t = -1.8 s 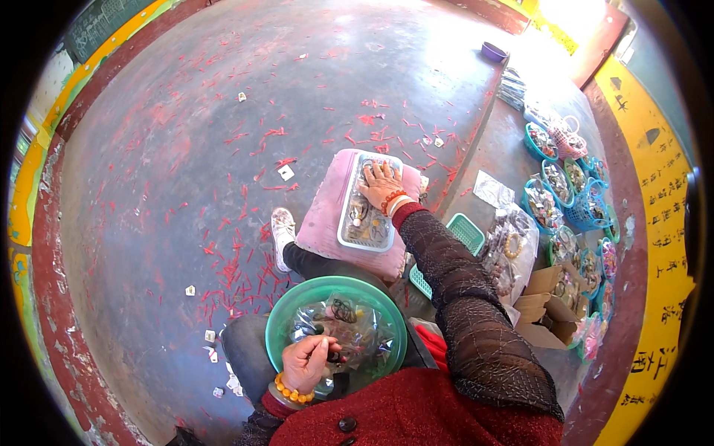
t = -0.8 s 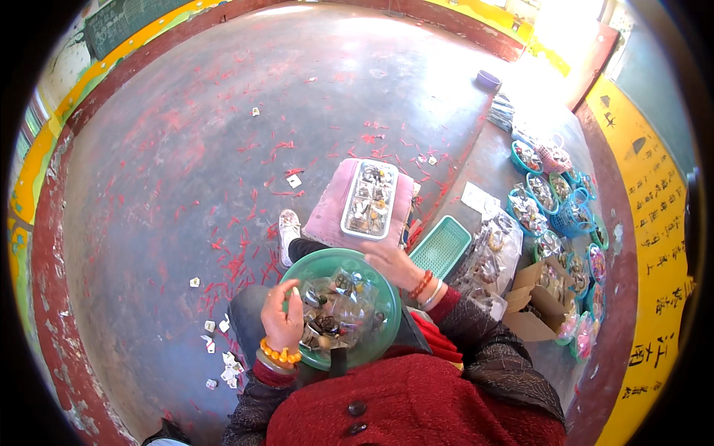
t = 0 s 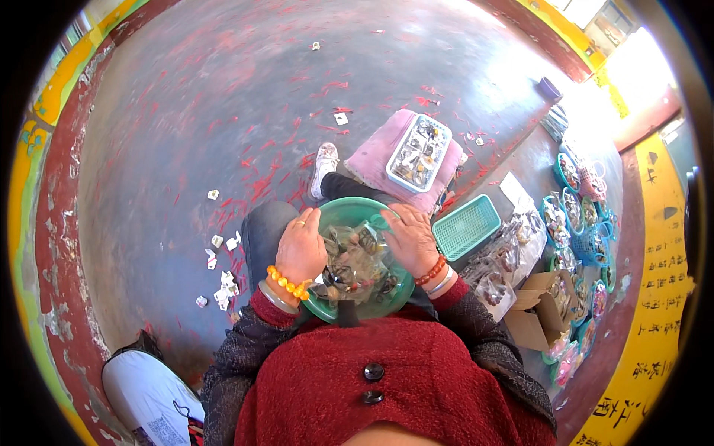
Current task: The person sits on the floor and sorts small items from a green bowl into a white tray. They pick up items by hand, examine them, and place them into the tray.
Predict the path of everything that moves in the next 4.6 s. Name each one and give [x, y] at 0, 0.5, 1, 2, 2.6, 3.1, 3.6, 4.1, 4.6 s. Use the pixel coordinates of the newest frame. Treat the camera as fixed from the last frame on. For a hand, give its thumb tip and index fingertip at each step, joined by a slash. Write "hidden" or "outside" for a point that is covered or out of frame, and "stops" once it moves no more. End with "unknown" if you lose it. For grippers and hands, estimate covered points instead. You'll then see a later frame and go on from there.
clear packet with black cord and red bead: [359, 241] [343, 268] [381, 214] [362, 234] [356, 231] [358, 232] [350, 222] [433, 157] [430, 142]
left hand: [316, 236]/[315, 214] [335, 212]/[340, 195] [355, 210]/[362, 218] [355, 218]/[360, 216] [344, 210]/[351, 212] [344, 210]/[352, 215] [326, 200]/[336, 201] [330, 207]/[344, 209] [342, 218]/[354, 222]
right hand: [389, 231]/[387, 210] [350, 267]/[349, 267] [392, 223]/[391, 219] [376, 221]/[370, 220] [366, 225]/[365, 225] [368, 225]/[370, 226] [371, 226]/[368, 224] [448, 157]/[446, 156] [446, 140]/[446, 140]

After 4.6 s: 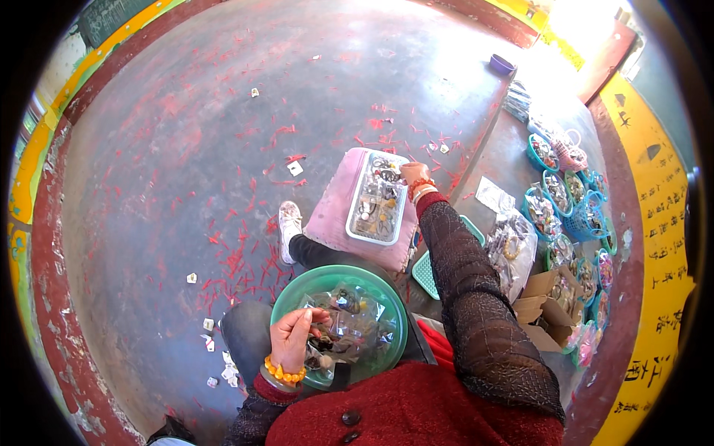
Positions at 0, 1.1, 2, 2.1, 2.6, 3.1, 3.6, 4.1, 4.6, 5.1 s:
left hand: [306, 314]/[321, 312] [310, 315]/[324, 313] [290, 312]/[284, 301] [287, 315]/[280, 303] [289, 311]/[281, 302] [281, 301]/[288, 290] [296, 304]/[302, 295] [291, 303]/[313, 297] [298, 305]/[322, 306] [297, 305]/[319, 303]
right hand: [403, 167]/[403, 166] [374, 190]/[374, 176] [347, 353]/[332, 333] [344, 354]/[329, 334] [331, 344]/[321, 326] [340, 319]/[338, 316] [339, 321]/[338, 305] [344, 310]/[339, 312] [342, 320]/[341, 325] [353, 303]/[348, 301]

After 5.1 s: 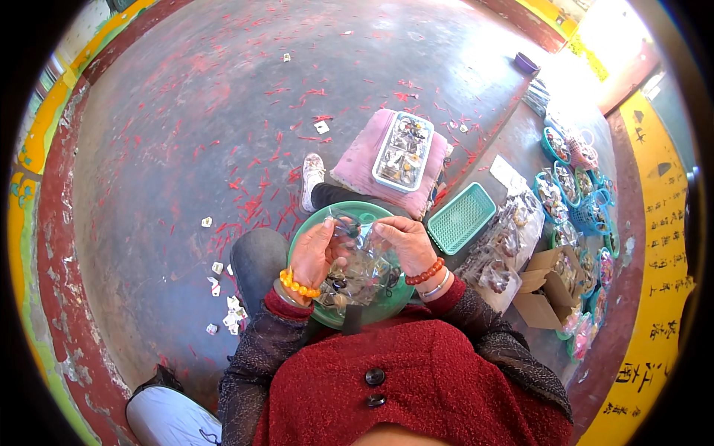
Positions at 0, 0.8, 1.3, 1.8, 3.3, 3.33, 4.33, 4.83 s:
clear packet with pale blue pendant: [351, 231] [346, 232] [352, 237] [359, 240] [412, 131] [412, 131] hidden hidden
right hand: [380, 227]/[375, 225] [370, 238]/[367, 245] [378, 243]/[374, 243] [388, 231]/[384, 232] [428, 138]/[426, 134] [425, 140]/[423, 135] [407, 159]/[399, 149] [363, 255]/[364, 236]

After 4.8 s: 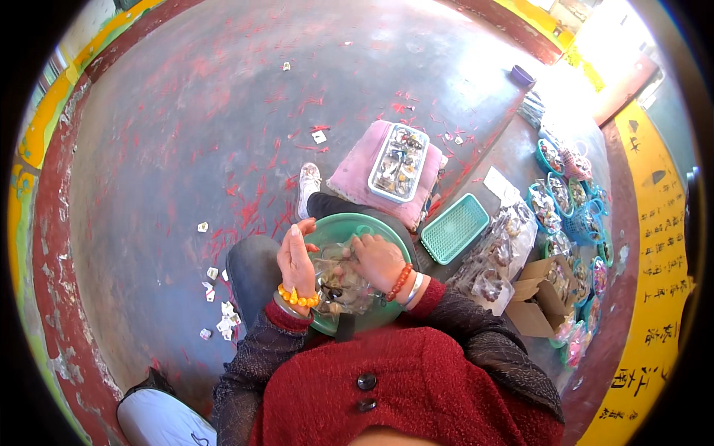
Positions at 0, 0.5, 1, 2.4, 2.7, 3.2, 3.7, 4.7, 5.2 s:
clear packet with yellow pendant: [353, 252] [359, 245] [338, 242] [338, 236] [343, 234] [402, 177] [399, 164] hidden hidden
left hand: [291, 229]/[312, 223] [320, 231]/[338, 234] [318, 228]/[329, 228] [312, 226]/[325, 225] [311, 226]/[326, 227] [318, 231]/[333, 233] [324, 236]/[338, 237] unknown
right hand: [357, 263]/[359, 245] [367, 239]/[358, 238] [358, 249]/[352, 255] [365, 239]/[358, 242] [371, 233]/[366, 232] [418, 174]/[414, 174] [411, 161]/[408, 162] [387, 178]/[394, 166] [392, 176]/[394, 166]

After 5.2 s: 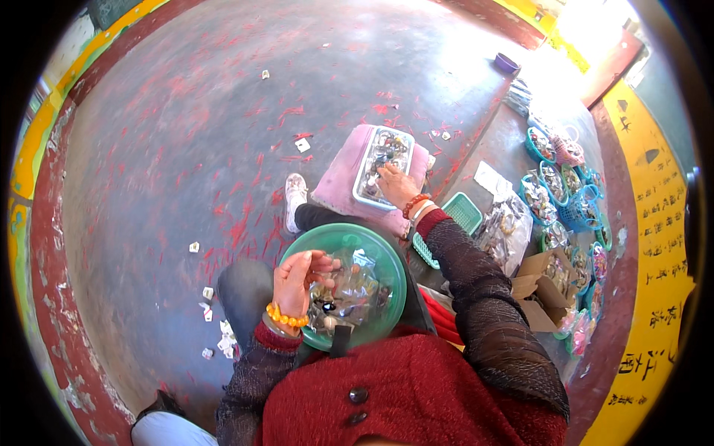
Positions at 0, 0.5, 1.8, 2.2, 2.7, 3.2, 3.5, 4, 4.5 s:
green plastic bowl: [341, 287] [346, 286] [314, 291] stops
clear packet with cream pendant: hidden hidden hidden [312, 324] [320, 324] [316, 322] [315, 308] [329, 258] [322, 258]
left hand: [305, 255]/[323, 254] [289, 250]/[290, 240] [278, 262]/[278, 258] [268, 251]/[270, 243] [274, 239]/[284, 231] [287, 243]/[297, 235] [287, 244]/[297, 236] [318, 251]/[326, 252] [305, 247]/[314, 248]
right hand: [378, 183]/[379, 172] [382, 245]/[381, 229] [346, 252]/[341, 239] [329, 329]/[324, 316] [335, 310]/[330, 306] [330, 333]/[328, 319] [332, 307]/[327, 301] [343, 265]/[337, 254] [342, 263]/[343, 264]

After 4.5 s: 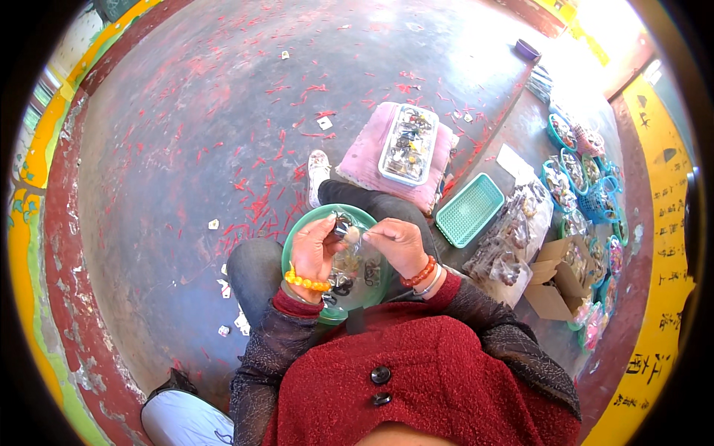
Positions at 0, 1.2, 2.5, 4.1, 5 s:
clear packet with cream pendant: [347, 230] [347, 222] [406, 160] hidden hidden
left hand: [330, 217]/[340, 219] [329, 214]/[341, 216] [343, 223]/[356, 224] [351, 229]/[363, 232] [278, 205]/[299, 203]
right hand: [367, 235]/[368, 237] [373, 229]/[368, 223] [419, 157]/[415, 155] [395, 163]/[400, 146] [404, 179]/[402, 166]

